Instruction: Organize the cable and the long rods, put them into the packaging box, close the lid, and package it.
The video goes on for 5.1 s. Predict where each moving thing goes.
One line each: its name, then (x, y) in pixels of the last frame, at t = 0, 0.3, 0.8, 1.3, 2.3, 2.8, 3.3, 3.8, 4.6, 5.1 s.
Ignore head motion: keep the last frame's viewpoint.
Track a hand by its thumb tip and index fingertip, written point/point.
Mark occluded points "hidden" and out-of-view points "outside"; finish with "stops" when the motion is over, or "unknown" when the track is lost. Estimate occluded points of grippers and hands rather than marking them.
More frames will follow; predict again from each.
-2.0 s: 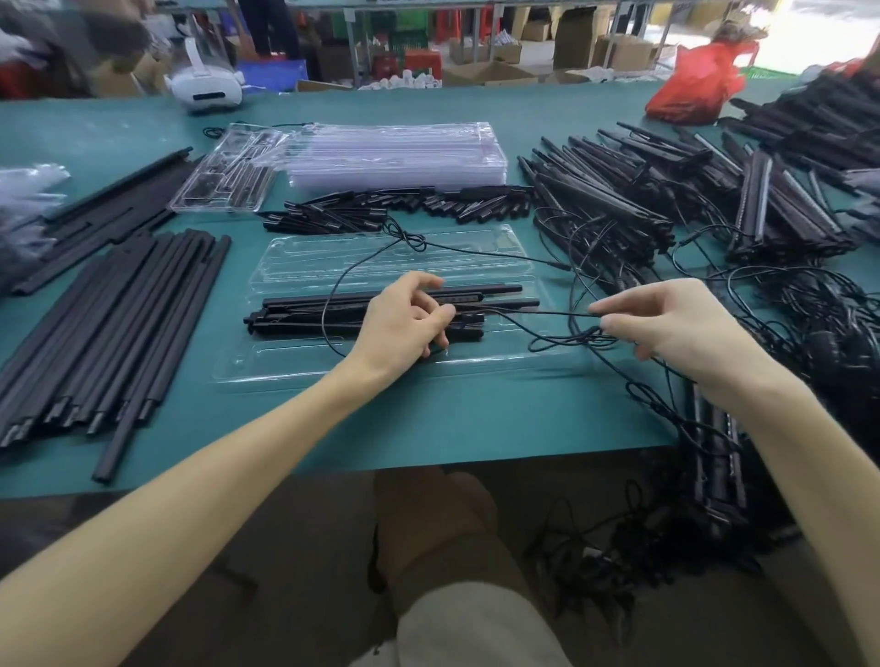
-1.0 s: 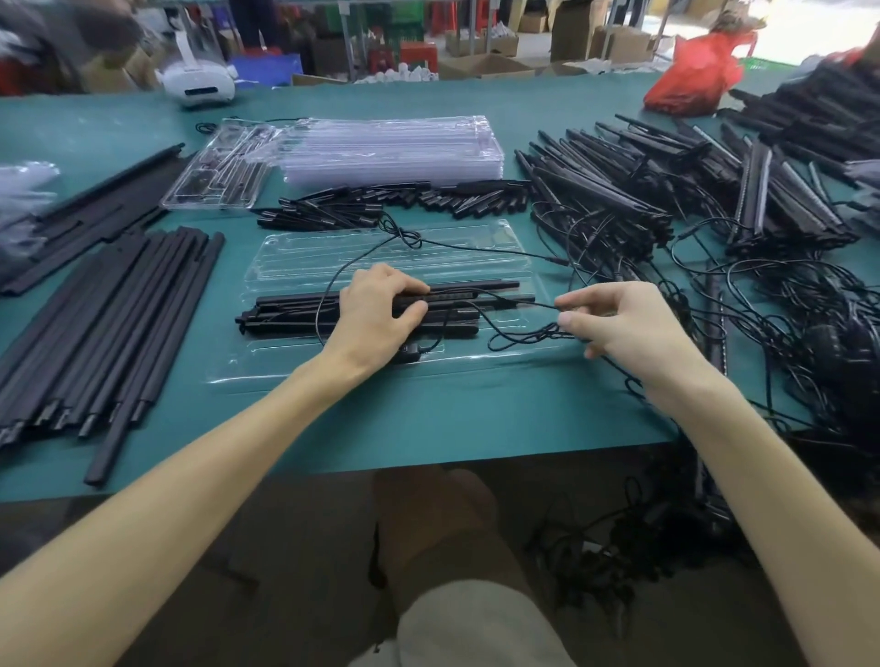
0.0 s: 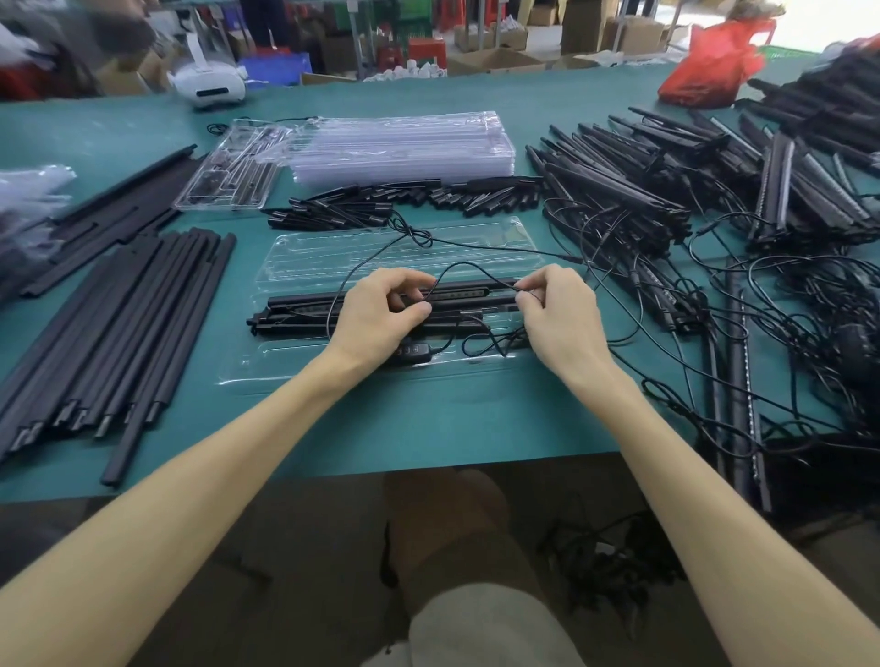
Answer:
left hand: (427, 306)/(434, 282) (438, 309)/(444, 299) (449, 317)/(455, 315) (451, 314)/(455, 309) (462, 291)/(447, 319) (470, 297)/(445, 325) (458, 295)/(445, 323) (467, 314)/(444, 325) (475, 333)/(449, 320) (477, 331)/(463, 316)
right hand: (529, 289)/(522, 288) (530, 295)/(525, 296) (524, 303)/(527, 304) (523, 309)/(516, 293) (528, 312)/(515, 300) (489, 312)/(503, 341) (513, 317)/(507, 345) (507, 326)/(495, 326) (501, 324)/(508, 319) (507, 319)/(508, 316)

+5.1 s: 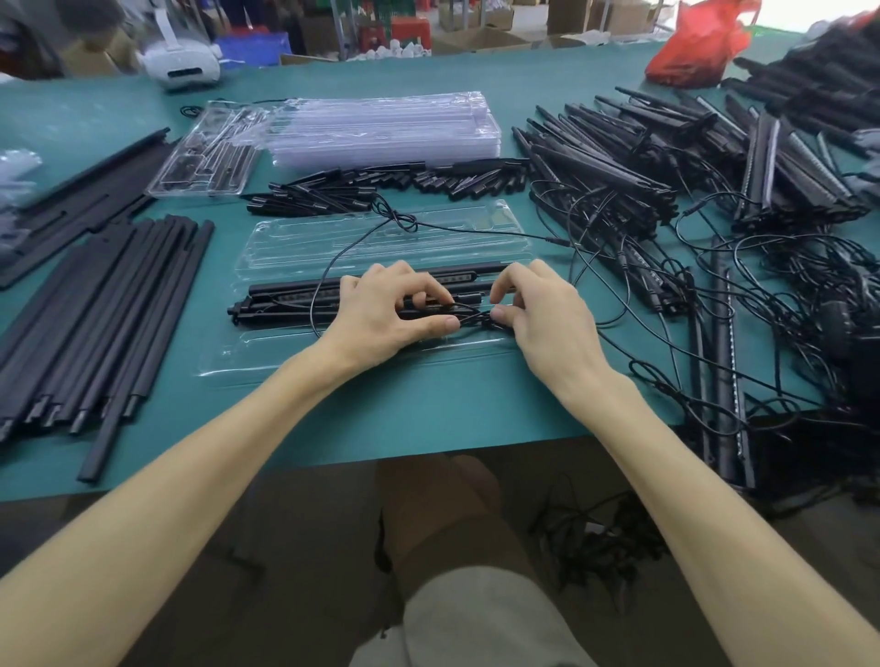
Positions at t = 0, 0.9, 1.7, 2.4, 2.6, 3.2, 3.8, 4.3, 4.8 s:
black USB cable with inline controller: (448, 319) (449, 318) (451, 319) (455, 319) (457, 318) (464, 317) (446, 318) (374, 336) (367, 350)
left hand: (465, 315)/(450, 301) (460, 313)/(455, 301) (462, 312)/(464, 299) (498, 315)/(467, 304) (510, 313)/(472, 303) (509, 324)/(488, 308) (512, 324)/(486, 309) (497, 324)/(482, 312) (507, 328)/(484, 313)
right hand: (495, 303)/(496, 299) (498, 304)/(484, 285) (496, 304)/(491, 304) (488, 311)/(498, 307) (495, 309)/(505, 307) (505, 277)/(506, 282) (528, 217)/(531, 221) (246, 236)/(246, 232) (231, 280)/(231, 264)

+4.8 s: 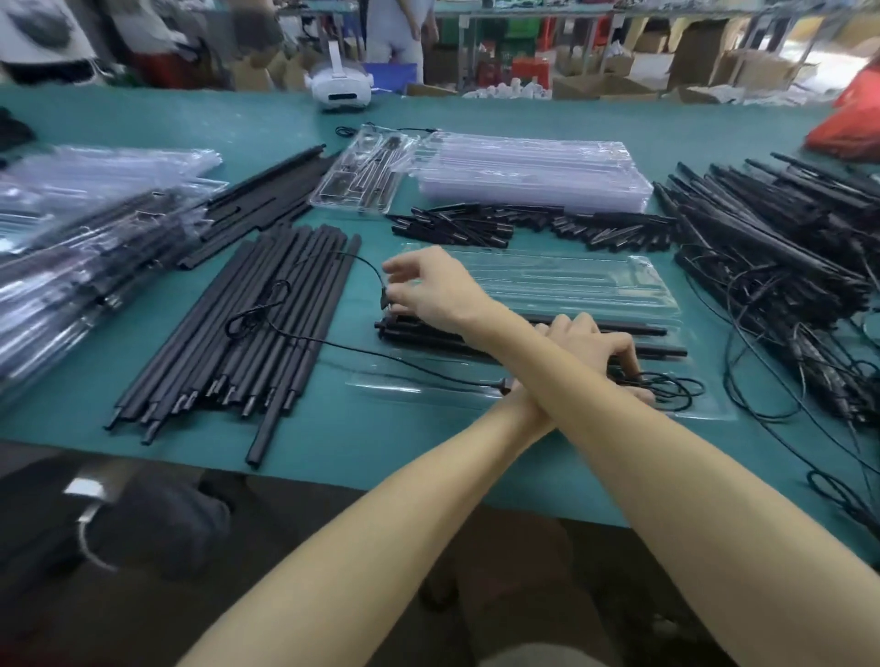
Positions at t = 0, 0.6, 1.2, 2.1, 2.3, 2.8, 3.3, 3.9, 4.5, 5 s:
clear plastic clamshell box: (536, 334) (536, 334) (536, 334) (529, 324) (535, 321) (561, 330) (552, 352) (548, 360) (534, 358) (544, 363)
black USB cable with inline controller: (502, 386) (484, 387) (495, 386) (505, 385) (508, 386) (510, 389) (527, 391) (525, 392) (593, 398) (593, 398)
left hand: (656, 396)/(628, 373) (652, 393)/(626, 370) (650, 394)/(623, 371) (660, 395)/(632, 373) (657, 393)/(630, 372) (654, 393)/(625, 375) (663, 394)/(630, 377) (601, 373)/(619, 364) (656, 386)/(667, 377) (609, 415)/(601, 342)
right hand: (391, 296)/(389, 280) (382, 326)/(338, 322) (517, 258)/(521, 242) (652, 250)/(674, 244) (713, 222)/(684, 242) (699, 224)/(697, 230) (658, 380)/(670, 328) (666, 381)/(672, 334) (663, 389)/(661, 369) (666, 399)/(655, 365)

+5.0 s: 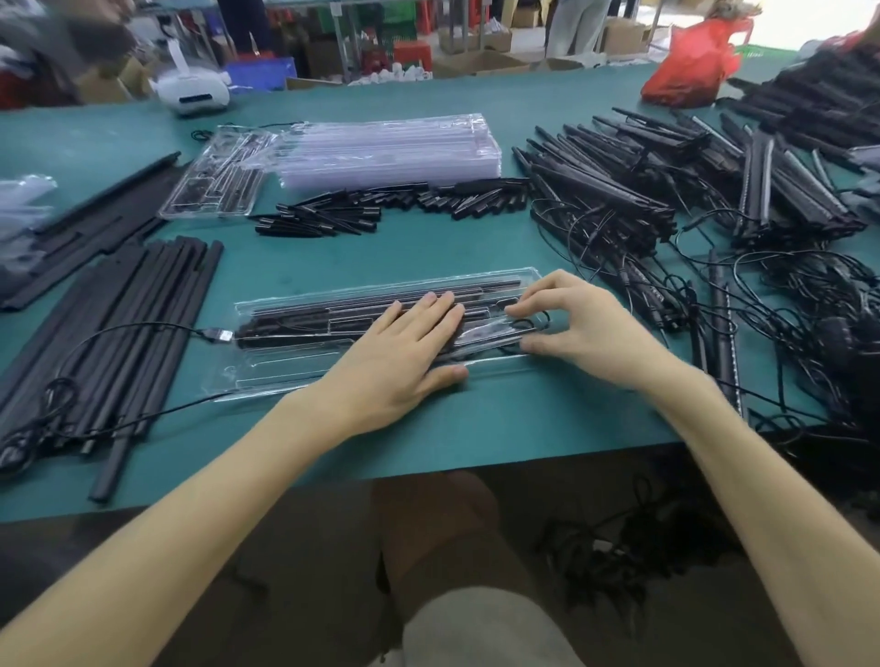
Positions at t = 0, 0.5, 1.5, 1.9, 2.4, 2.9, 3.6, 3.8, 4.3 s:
clear plastic clamshell box: (386, 331) (391, 323) (390, 308) (382, 311) (372, 317) (376, 310) stops
black USB cable with inline controller: (385, 364) (385, 364) (385, 364) (385, 364) (387, 333) (396, 325) (395, 324) (388, 326) (384, 330)
left hand: (465, 368)/(460, 303) (457, 356)/(461, 298) (449, 342)/(449, 284) (436, 340)/(444, 295) (464, 374)/(498, 349) (494, 365)/(504, 317) (492, 347)/(499, 325) (461, 348)/(478, 312) (495, 345)/(488, 295)
right hand: (520, 343)/(508, 314) (529, 329)/(513, 317) (542, 292)/(535, 309) (540, 271)/(528, 307) (531, 283)/(527, 316) (537, 259)/(536, 310) (536, 251)/(528, 299) (537, 250)/(529, 297) (544, 240)/(524, 301)

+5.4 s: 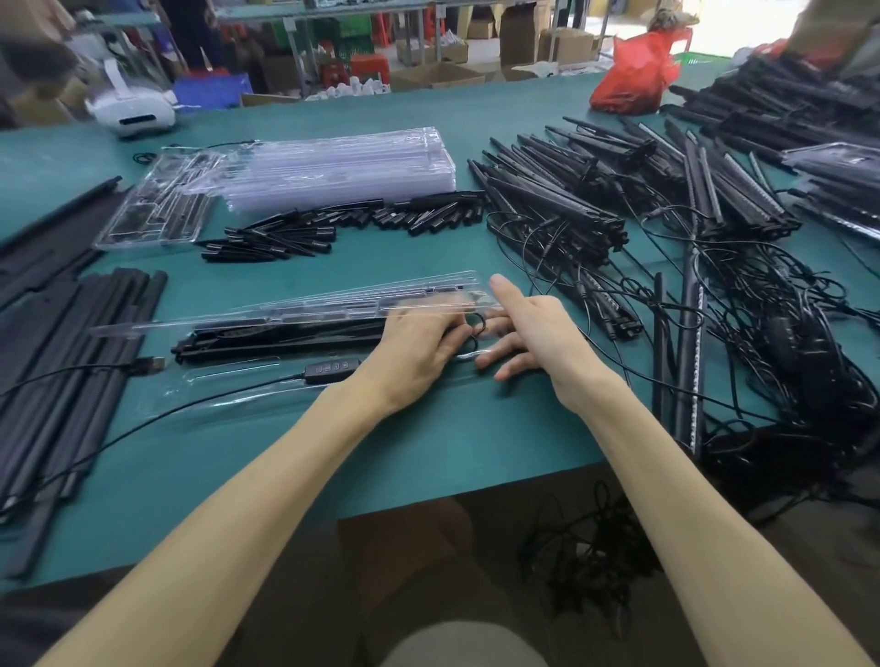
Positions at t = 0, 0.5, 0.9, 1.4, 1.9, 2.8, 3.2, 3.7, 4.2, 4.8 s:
clear plastic clamshell box: (320, 342) (321, 342) (320, 343) (318, 344) (314, 347) (328, 340) (365, 303) stops
black USB cable with inline controller: (331, 371) (333, 371) (333, 372) (329, 372) (330, 383) (335, 336) stops
bundle of long black rods: (320, 333) (320, 333) (320, 333) (320, 333) (320, 333) (327, 330) (368, 290) stops
left hand: (465, 326)/(456, 343) (467, 329)/(476, 318) (465, 335)/(469, 332) (468, 362)/(467, 313) (464, 377)/(461, 312) (438, 360)/(443, 319) (432, 338)/(450, 294) (422, 336)/(445, 294) (414, 334)/(442, 290) (420, 337)/(444, 295)
right hand: (490, 275)/(480, 319) (493, 281)/(483, 316) (492, 292)/(483, 325) (487, 326)/(481, 332) (489, 335)/(480, 327) (510, 324)/(493, 319) (501, 323)/(504, 316) (497, 320)/(495, 332) (493, 321)/(495, 330) (501, 328)/(499, 333)

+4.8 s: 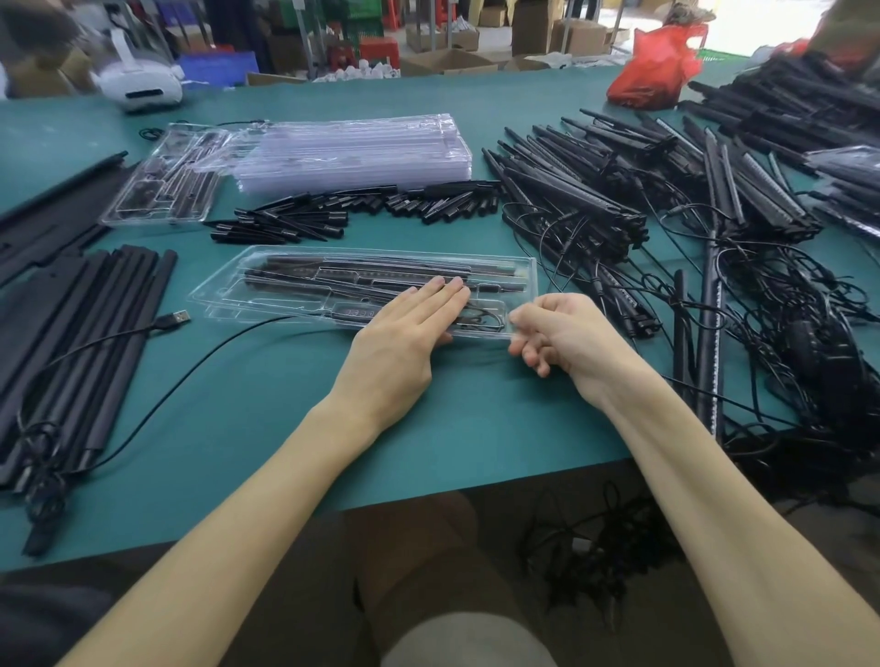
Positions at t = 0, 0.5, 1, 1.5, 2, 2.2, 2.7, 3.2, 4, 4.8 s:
clear plastic clamshell box: (375, 290) (375, 289) (379, 288) (378, 293) (377, 298) (379, 297) (383, 298) (381, 300) (392, 289) (394, 287)
black USB cable with inline controller: (356, 316) (356, 316) (356, 316) (356, 316) (356, 316) (356, 316) (356, 316) (356, 316) (384, 313) (389, 316)
left hand: (434, 327)/(459, 285) (431, 326)/(458, 284) (406, 324)/(435, 279) (322, 324)/(330, 289) (323, 324)/(331, 295) (327, 324)/(334, 296) (340, 331)/(336, 298) (348, 320)/(327, 312) (328, 310)/(330, 294) (351, 306)/(352, 266)
right hand: (516, 321)/(514, 326) (515, 319)/(512, 325) (522, 312)/(520, 316) (518, 290)/(529, 291) (454, 338)/(458, 301) (464, 329)/(445, 309) (450, 332)/(433, 318) (412, 325)/(420, 296) (433, 298)/(434, 305) (440, 296)/(442, 307)

